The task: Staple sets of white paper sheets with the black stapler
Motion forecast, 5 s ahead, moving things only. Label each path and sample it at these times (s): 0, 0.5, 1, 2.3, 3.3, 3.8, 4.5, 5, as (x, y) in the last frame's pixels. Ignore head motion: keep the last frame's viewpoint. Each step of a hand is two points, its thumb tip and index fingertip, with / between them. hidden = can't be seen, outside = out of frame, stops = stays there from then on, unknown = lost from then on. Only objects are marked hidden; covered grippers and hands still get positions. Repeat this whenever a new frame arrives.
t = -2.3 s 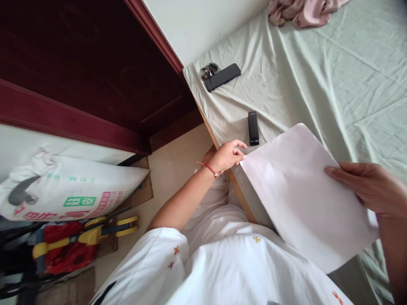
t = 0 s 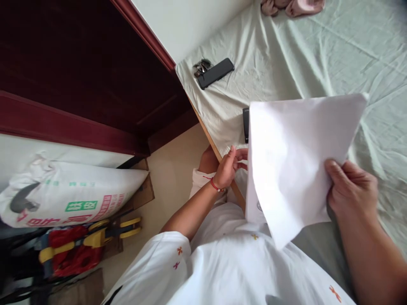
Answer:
left hand: (233, 145)/(253, 156) (252, 155)/(243, 165) (246, 152)/(246, 150) (246, 154)/(246, 159) (249, 156)/(249, 154) (253, 157)/(250, 151) (248, 153)/(248, 159) (246, 153)/(248, 157)
right hand: (328, 161)/(325, 163) (316, 169)/(320, 160) (320, 170)/(319, 167) (325, 165)/(326, 161) (324, 167)/(327, 164) (324, 166)/(326, 164) (323, 166)/(324, 163) (327, 165)/(328, 162)

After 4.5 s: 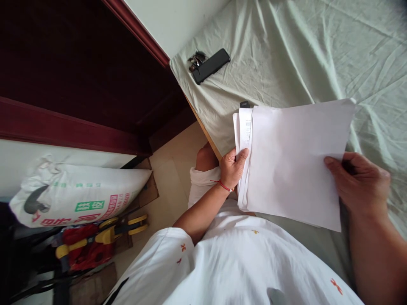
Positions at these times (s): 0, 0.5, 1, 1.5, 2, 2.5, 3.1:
left hand: (247, 150)/(248, 155) (244, 149)/(247, 153) (246, 149)/(248, 149) (250, 150)/(252, 146) (250, 152)/(252, 146) (251, 152)/(250, 143) (257, 155)/(252, 145)
right hand: (326, 160)/(328, 157) (330, 159)/(332, 156) (332, 160)/(336, 156) (329, 160)/(334, 156) (329, 160)/(333, 156) (332, 159)/(337, 156) (327, 161)/(331, 157)

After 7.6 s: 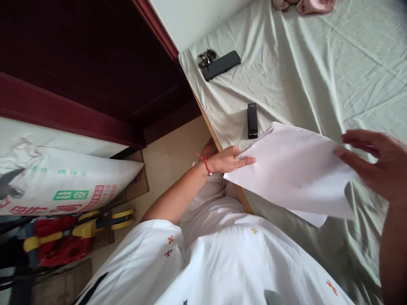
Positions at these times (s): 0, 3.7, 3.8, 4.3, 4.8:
stack of white paper sheets: (294, 171) (296, 180) stops
left hand: (258, 164)/(238, 169) (251, 148)/(247, 153) (250, 143)/(248, 147) (244, 131)/(246, 133) (239, 139)/(256, 129)
right hand: (334, 152)/(345, 132) (316, 172)/(315, 171) stops

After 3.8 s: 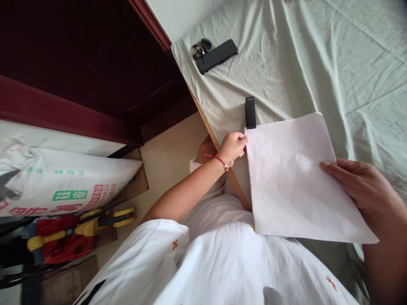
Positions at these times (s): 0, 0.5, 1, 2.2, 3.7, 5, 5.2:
stack of white paper sheets: (299, 179) (297, 178) (297, 177) (288, 149) (290, 158) stops
left hand: (249, 139)/(246, 143) (243, 126)/(245, 129) (238, 136)/(255, 125) (249, 141)/(240, 151) (244, 141)/(236, 135) (246, 140)/(239, 146) (244, 140)/(238, 138)
right hand: (317, 170)/(315, 168) (317, 171)/(314, 167) (316, 171)/(313, 167) (311, 152)/(318, 156) (315, 151)/(315, 154) stops

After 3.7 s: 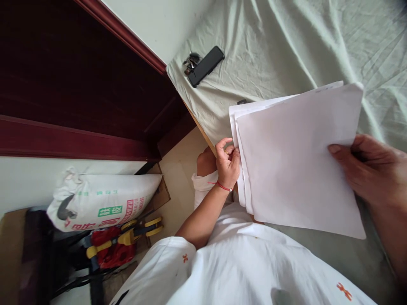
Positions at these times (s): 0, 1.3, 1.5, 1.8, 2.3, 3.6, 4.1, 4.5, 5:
left hand: (240, 148)/(233, 142) (242, 148)/(238, 153) (240, 148)/(235, 145) (241, 148)/(237, 149) (237, 147)/(235, 156) (234, 148)/(238, 151) (235, 148)/(238, 153) stops

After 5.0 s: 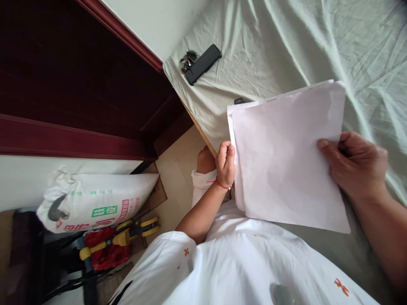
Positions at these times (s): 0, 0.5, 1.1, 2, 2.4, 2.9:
right hand: (318, 143)/(321, 146) (317, 144)/(322, 148) (317, 146)/(326, 153) (327, 141)/(329, 141) (316, 144)/(320, 144) (316, 144)/(318, 145)

